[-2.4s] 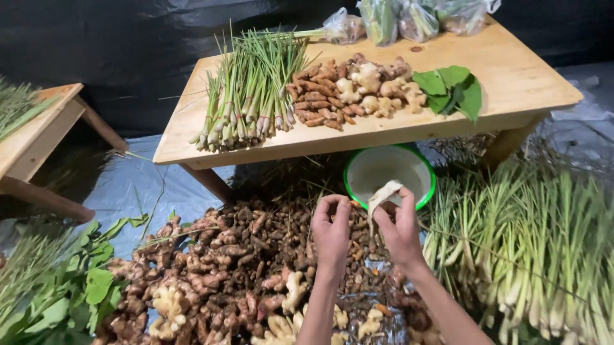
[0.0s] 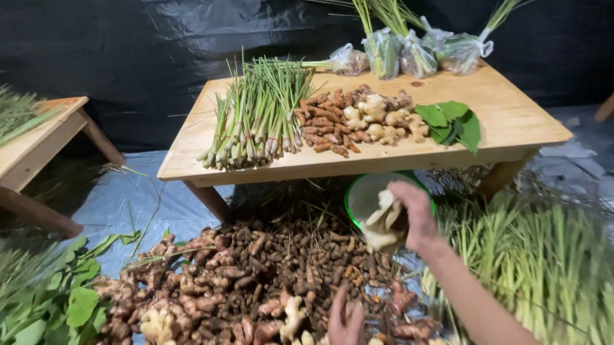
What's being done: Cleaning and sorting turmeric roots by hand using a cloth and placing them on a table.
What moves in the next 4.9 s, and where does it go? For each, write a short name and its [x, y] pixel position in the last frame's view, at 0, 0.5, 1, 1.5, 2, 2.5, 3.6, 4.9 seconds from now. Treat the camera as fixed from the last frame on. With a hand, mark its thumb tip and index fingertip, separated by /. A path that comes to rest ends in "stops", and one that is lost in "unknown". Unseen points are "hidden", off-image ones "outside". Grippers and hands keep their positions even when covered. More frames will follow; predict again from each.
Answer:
stained beige cloth: [382, 223] [347, 296] [360, 328] [380, 329] outside outside outside outside
handful of small turmeric roots: hidden hidden hidden hidden hidden hidden [383, 338] outside
left hand: [360, 310]/[347, 289] [365, 301]/[370, 310] [373, 330]/[386, 330] outside outside outside [367, 317]/[372, 307] outside/[399, 334]
right hand: [394, 189]/[389, 191] outside outside outside outside outside outside [407, 343]/[405, 338]

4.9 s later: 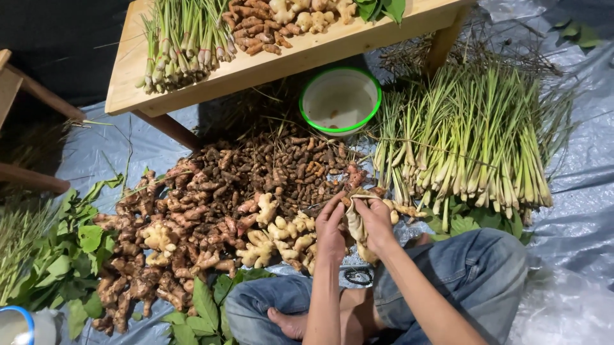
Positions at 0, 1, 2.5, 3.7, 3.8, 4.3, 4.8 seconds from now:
stained beige cloth: [358, 218] [356, 218] [355, 213] [366, 218] [367, 219] [370, 210] [355, 203]
handful of small turmeric roots: [343, 203] [338, 209] [330, 211] [341, 214] [341, 217] [329, 225] hidden
left hand: [343, 203]/[343, 192] [337, 201]/[340, 197] [317, 207]/[323, 207] [335, 208]/[335, 201] [328, 207]/[330, 202] [305, 217]/[316, 214] [331, 209]/[336, 200]
right hand: [355, 200]/[355, 199] [351, 207]/[353, 204] [342, 212]/[343, 214] [366, 195]/[366, 198] [369, 194]/[367, 203] [390, 213]/[382, 193] [342, 217]/[337, 234]

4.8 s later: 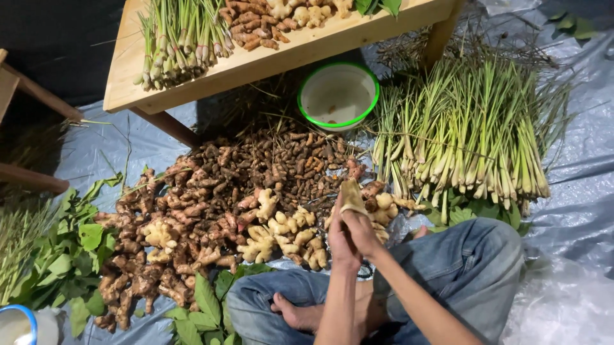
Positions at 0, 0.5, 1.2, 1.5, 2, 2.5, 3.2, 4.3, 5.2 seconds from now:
stained beige cloth: [352, 198] [349, 193] [350, 187] [323, 198] [338, 210] [346, 208] [342, 204] [301, 144] [279, 118]
handful of small turmeric roots: hidden hidden hidden hidden hidden hidden hidden [321, 140] [264, 33]
left hand: [329, 205]/[333, 196] [339, 206]/[343, 195] [343, 215]/[347, 217] [325, 214]/[334, 211] [310, 214]/[324, 204] [312, 207]/[329, 202] [344, 189]/[343, 187] [305, 147]/[315, 139] [259, 116]/[279, 101]
right hand: [339, 212]/[335, 230] [347, 201]/[335, 212] [386, 175]/[351, 165] [343, 183]/[328, 180] [353, 223]/[351, 214] [344, 225]/[344, 219] [356, 216]/[352, 225] [324, 143]/[319, 135] [296, 50]/[291, 39]

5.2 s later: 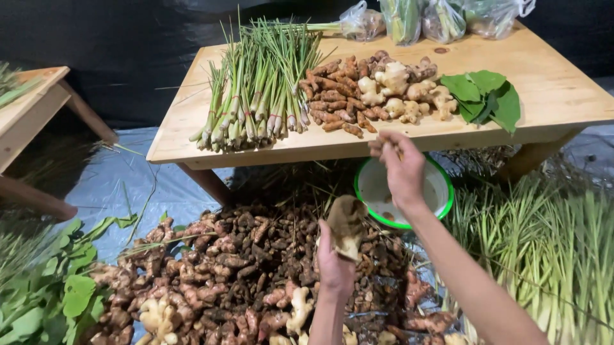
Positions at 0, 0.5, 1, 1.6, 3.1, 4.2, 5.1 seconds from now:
stained beige cloth: [346, 226] [333, 277] [336, 303] [342, 292] outside outside outside
left hand: [323, 221]/[347, 201] [311, 275]/[329, 260] [323, 305]/[337, 299] [312, 301]/[328, 292] outside/[356, 331] outside/[343, 341] outside/[351, 328]
right hand: [384, 146]/[380, 132] [337, 108]/[345, 85] [340, 112]/[345, 93] outside/[320, 313] outside outside outside

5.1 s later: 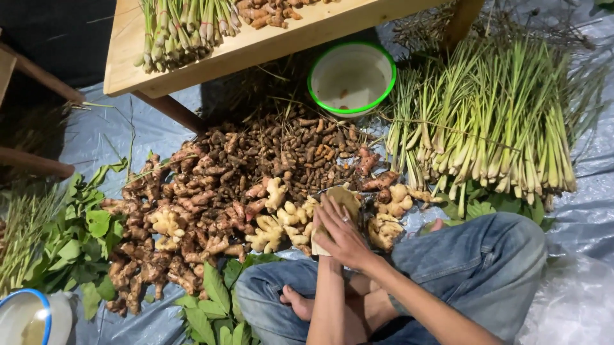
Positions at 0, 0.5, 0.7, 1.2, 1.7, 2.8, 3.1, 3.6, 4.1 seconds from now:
stained beige cloth: [339, 213] [334, 208] [326, 215] [326, 218] [323, 217] [326, 222] [326, 223] stops
left hand: [327, 225]/[316, 202] [311, 211]/[322, 201] [308, 211]/[316, 199] [313, 199]/[324, 190] [304, 196]/[317, 191] [313, 207]/[320, 196] [313, 209]/[321, 197] [312, 210]/[320, 199] [313, 213]/[320, 202]
right hand: [313, 252]/[308, 225] [330, 241]/[321, 232] [325, 254]/[313, 244] [339, 171]/[328, 161] [333, 169]/[326, 154] [325, 178]/[327, 166] [328, 175]/[327, 169] [328, 175]/[332, 171] [327, 180]/[328, 169]

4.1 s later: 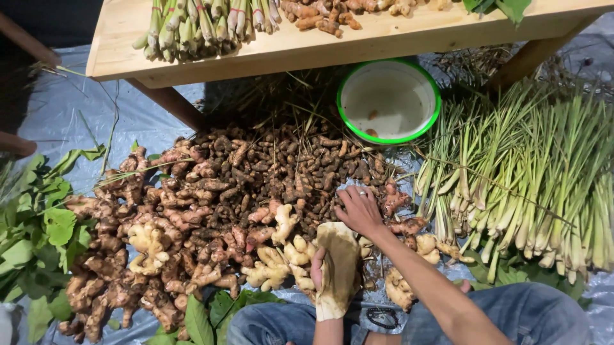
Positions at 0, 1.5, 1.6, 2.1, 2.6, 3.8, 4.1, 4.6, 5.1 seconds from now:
left hand: [323, 249]/[333, 236] [327, 252]/[327, 240] [327, 252]/[329, 241] [330, 252]/[328, 244] [332, 254]/[331, 243] [325, 256]/[334, 241] [325, 257]/[334, 245] [327, 258]/[330, 248] [326, 258]/[329, 247]
right hand: [340, 206]/[341, 192] [342, 200]/[347, 202] [342, 201]/[345, 200] [336, 205]/[346, 204] [344, 204]/[344, 202] [342, 244]/[332, 207] [339, 225]/[339, 208] [334, 209]/[346, 181] [335, 210]/[348, 183]

